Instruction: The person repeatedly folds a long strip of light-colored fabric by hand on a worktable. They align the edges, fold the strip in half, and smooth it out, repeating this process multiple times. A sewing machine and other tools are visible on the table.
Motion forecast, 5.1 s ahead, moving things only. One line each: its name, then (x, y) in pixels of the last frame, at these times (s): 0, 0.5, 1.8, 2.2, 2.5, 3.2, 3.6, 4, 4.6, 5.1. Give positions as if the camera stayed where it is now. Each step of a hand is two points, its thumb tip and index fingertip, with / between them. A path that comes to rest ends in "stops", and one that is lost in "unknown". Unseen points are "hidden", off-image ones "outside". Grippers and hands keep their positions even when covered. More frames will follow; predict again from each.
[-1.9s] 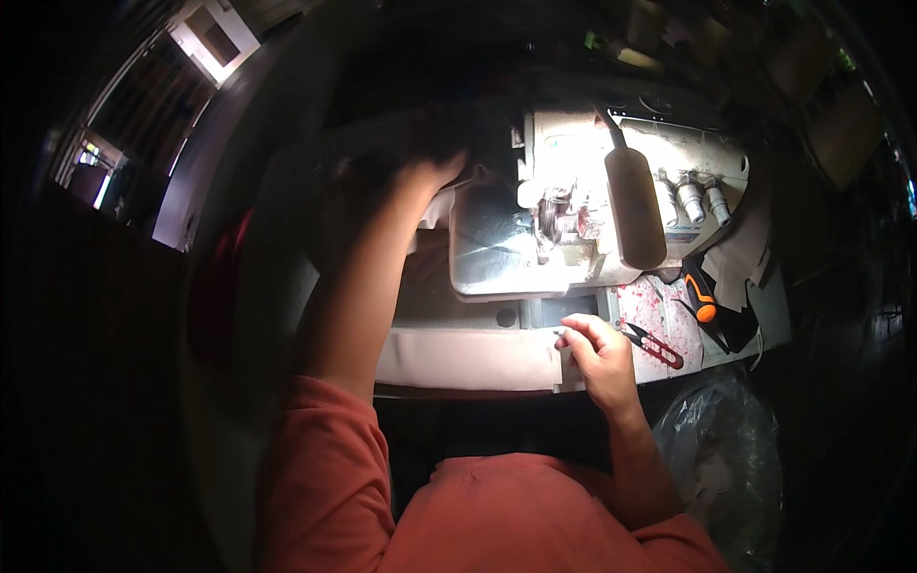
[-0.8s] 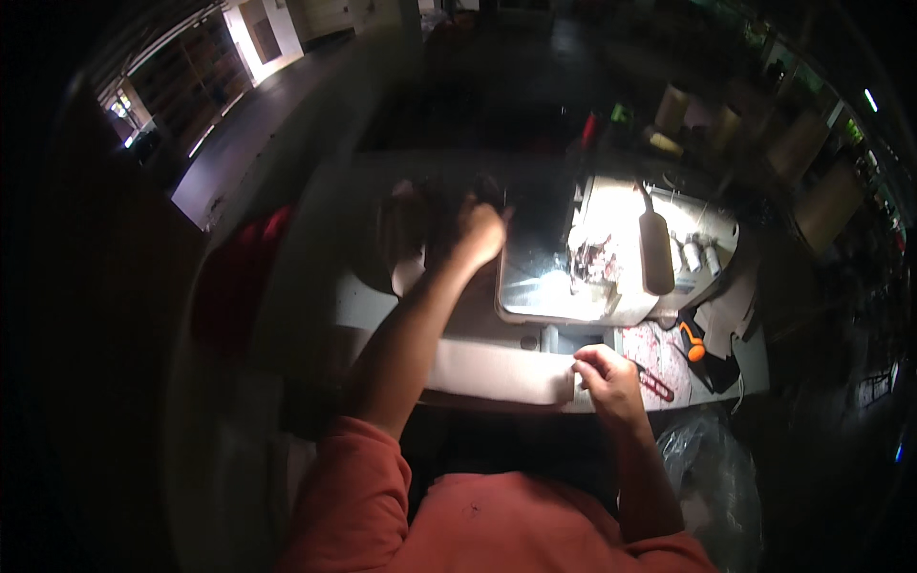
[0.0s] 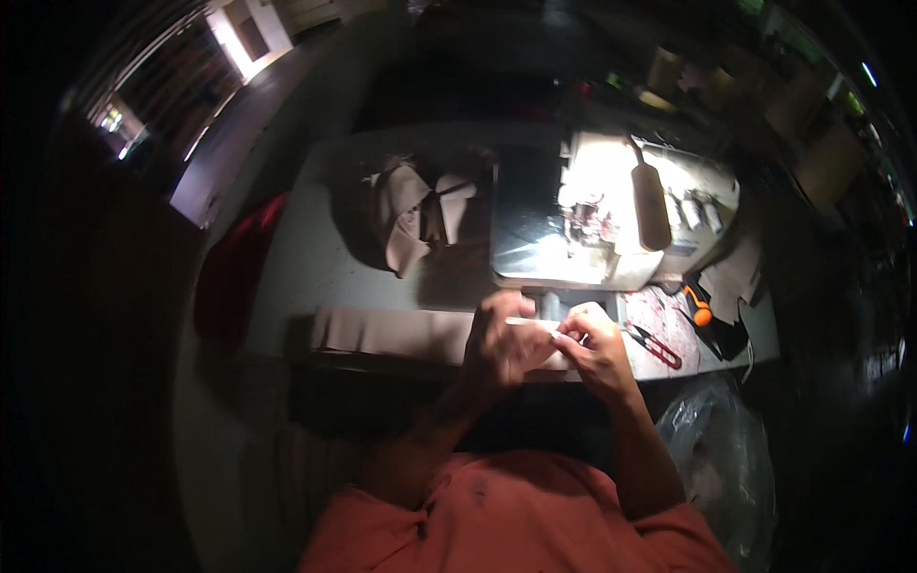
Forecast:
beige fabric strip: (437, 337) (449, 334) (531, 352) (545, 306) (543, 288) (494, 222) (458, 197) stops
beige fabric strip: hidden hidden (460, 340) (460, 340) (460, 340) (460, 340) (460, 340) (446, 338) (449, 337) (441, 337)
left hand: (538, 343)/(534, 339) (329, 314)/(338, 286) (543, 315)/(543, 318) (535, 285)/(543, 272) (552, 262)/(553, 247) (506, 202)/(506, 184) (556, 339)/(546, 326) (557, 341)/(552, 328) (552, 342)/(552, 331) (529, 323)/(534, 313)
right hand: (558, 342)/(567, 333) (593, 334)/(581, 334) (559, 356)/(557, 348) (562, 316)/(568, 295) (563, 297)/(555, 283) (590, 330)/(584, 321) (589, 338)/(587, 327) (589, 348)/(589, 335) (567, 365)/(575, 363) (559, 368)/(557, 373)

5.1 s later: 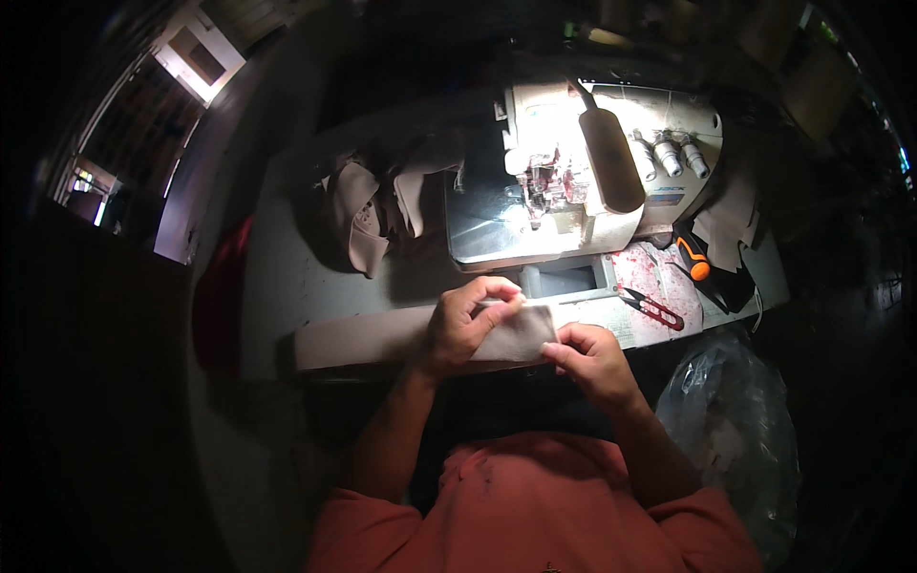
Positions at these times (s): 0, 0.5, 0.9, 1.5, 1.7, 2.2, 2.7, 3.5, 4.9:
beige fabric strip: (415, 335) (420, 337) (418, 335) (415, 337) (412, 337) (426, 334) (448, 333) (426, 331) (393, 361)
red thread snips: (653, 309) (653, 309) (653, 309) (653, 309) (653, 309) (653, 309) (653, 309) (645, 309) (547, 400)
left hand: (507, 306)/(511, 294) (458, 341)/(451, 315) (474, 336)/(466, 318) (390, 337)/(380, 323) (365, 336)/(354, 323) (411, 330)/(404, 317) (408, 309)/(401, 297) (518, 355)/(527, 330) (294, 319)/(296, 288)
right hand: (547, 349)/(547, 354) (561, 350)/(564, 352) (568, 357)/(565, 355) (577, 359)/(568, 352) (582, 358)/(572, 350) (563, 338)/(570, 335) (559, 353)/(563, 352) (647, 315)/(653, 303) (537, 419)/(540, 412)

